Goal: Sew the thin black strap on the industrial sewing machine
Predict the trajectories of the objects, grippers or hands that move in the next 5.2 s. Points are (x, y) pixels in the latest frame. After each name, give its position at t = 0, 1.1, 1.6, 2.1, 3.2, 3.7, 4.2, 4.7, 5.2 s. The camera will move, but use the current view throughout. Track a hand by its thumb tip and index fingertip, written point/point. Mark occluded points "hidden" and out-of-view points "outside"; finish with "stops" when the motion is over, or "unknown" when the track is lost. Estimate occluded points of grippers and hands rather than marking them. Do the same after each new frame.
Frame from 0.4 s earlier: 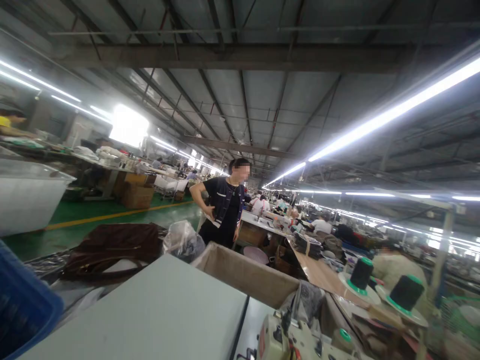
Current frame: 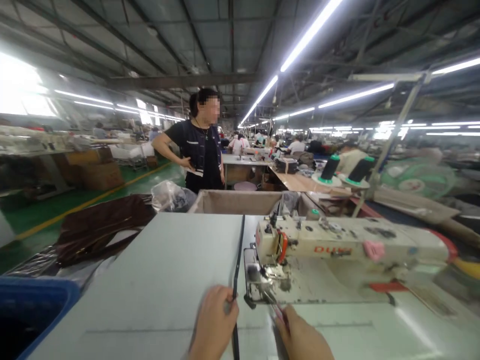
thin black strap: (235, 290) (234, 301) (238, 292) (242, 284) (246, 299) stops
pink thread snips: (276, 309) (257, 302) (276, 286) (291, 273) (276, 271) (279, 272) stops
right hand: (279, 313)/(279, 319) (261, 308)/(259, 306) unknown

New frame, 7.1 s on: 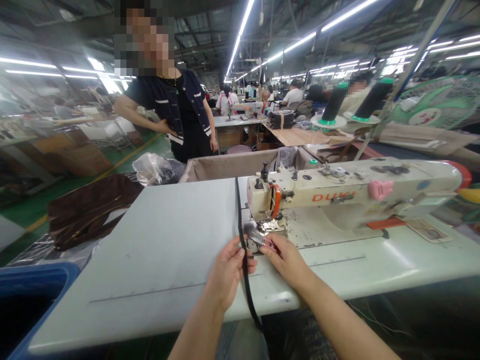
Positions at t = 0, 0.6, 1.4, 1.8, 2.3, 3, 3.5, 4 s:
thin black strap: (245, 254) (249, 256) (261, 255) (266, 251) (264, 250) (265, 249) (264, 245) (267, 250)
pink thread snips: (260, 240) (261, 253) (312, 241) stops
left hand: (250, 246)/(247, 237) (257, 257)/(254, 250) (263, 259)/(264, 261) (242, 283)/(247, 258) (261, 265)/(252, 235) (256, 252)/(257, 231) (256, 248)/(259, 230) (256, 253)/(255, 232)
right hand: (259, 245)/(261, 247) (254, 254)/(253, 262) (273, 304)/(260, 294) (272, 274)/(262, 260) (271, 268)/(260, 255) (266, 260)/(261, 251) (267, 260)/(261, 250) (268, 295)/(264, 268)

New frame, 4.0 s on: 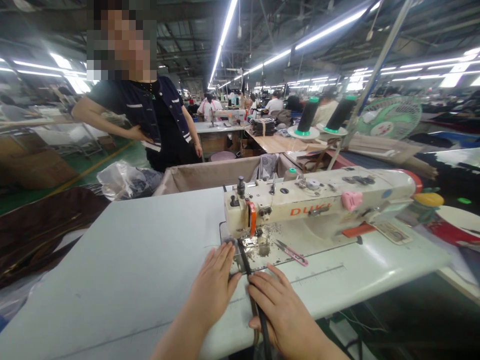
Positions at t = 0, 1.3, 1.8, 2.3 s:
thin black strap: (247, 268) (245, 266) (249, 278) (252, 281)
right hand: (248, 325)/(244, 291) (252, 291)/(240, 270) (258, 327)/(247, 307) (275, 321)/(271, 327)

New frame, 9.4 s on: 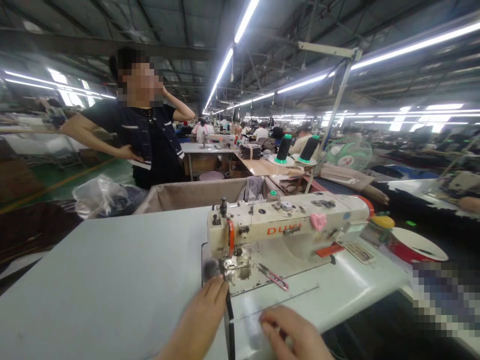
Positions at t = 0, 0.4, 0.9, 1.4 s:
thin black strap: (227, 295) (228, 295) (228, 301) (229, 307)
left hand: (210, 300)/(227, 284) (217, 296)/(228, 281) (220, 294)/(227, 278) (220, 294)/(227, 280)
right hand: (269, 302)/(263, 303) (274, 207)/(275, 198) (275, 273)/(267, 261) outside

